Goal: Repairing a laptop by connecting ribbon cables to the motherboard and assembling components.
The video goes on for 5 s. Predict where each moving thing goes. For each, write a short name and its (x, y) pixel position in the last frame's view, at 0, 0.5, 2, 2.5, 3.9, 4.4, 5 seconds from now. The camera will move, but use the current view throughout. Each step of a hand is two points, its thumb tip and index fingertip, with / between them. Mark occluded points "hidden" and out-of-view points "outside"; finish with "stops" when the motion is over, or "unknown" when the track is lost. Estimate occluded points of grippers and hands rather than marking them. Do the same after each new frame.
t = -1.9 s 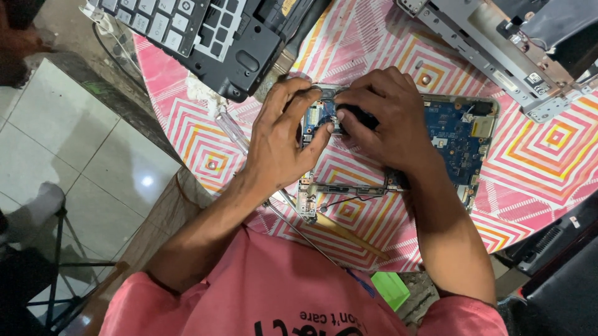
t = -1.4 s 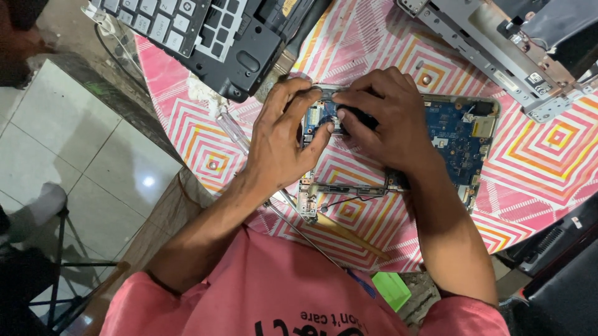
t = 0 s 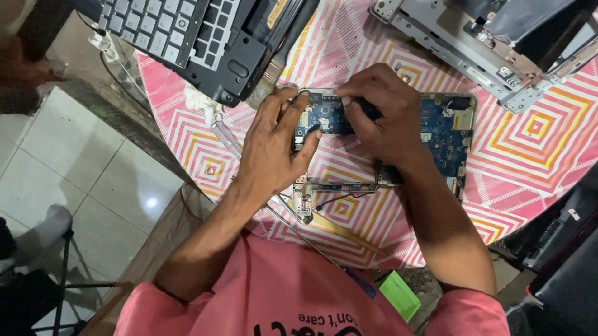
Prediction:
left hand: (319, 131)/(309, 95) (314, 117)/(314, 99) (312, 102)/(315, 103) (303, 105)/(322, 89) unknown
right hand: (350, 94)/(334, 91) (524, 141)/(518, 133) (456, 117)/(457, 107) (465, 116)/(467, 106) (487, 112)/(477, 110) stops

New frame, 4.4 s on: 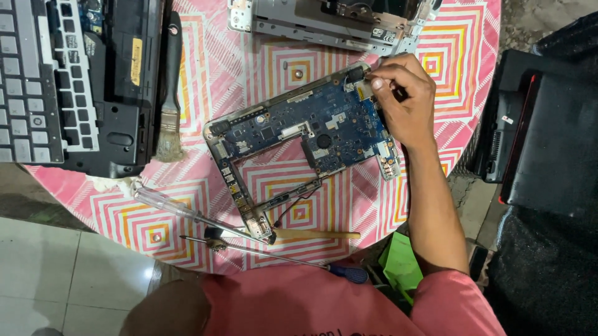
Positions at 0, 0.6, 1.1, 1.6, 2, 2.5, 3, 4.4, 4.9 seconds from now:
blue motherboard in laptop base frame: (306, 143) (305, 142) (302, 139) (298, 125) (302, 120) stops
silver laptop top case: (336, 11) (336, 11) (336, 11) (336, 11) outside outside outside outside outside
right hand: (375, 79)/(371, 76) (373, 77)/(369, 75) (377, 76)/(375, 76) (387, 74)/(386, 84) outside outside outside outside outside/(435, 0)

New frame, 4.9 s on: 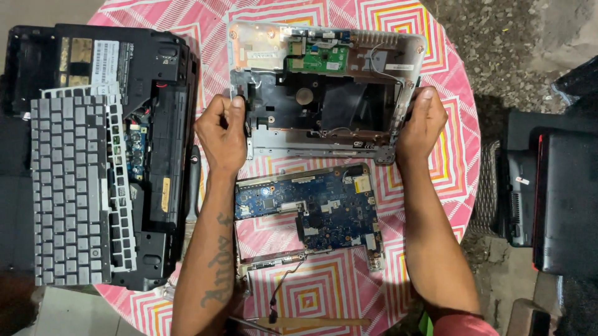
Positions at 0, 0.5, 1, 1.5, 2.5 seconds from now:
left hand: (237, 99)/(238, 120) (239, 99)/(236, 121) (242, 100)/(232, 123) (241, 99)/(229, 126) (399, 329)/(406, 318)
right hand: (432, 93)/(408, 106) (429, 91)/(411, 108) (422, 89)/(413, 111) (414, 93)/(408, 111) (408, 92)/(408, 114)

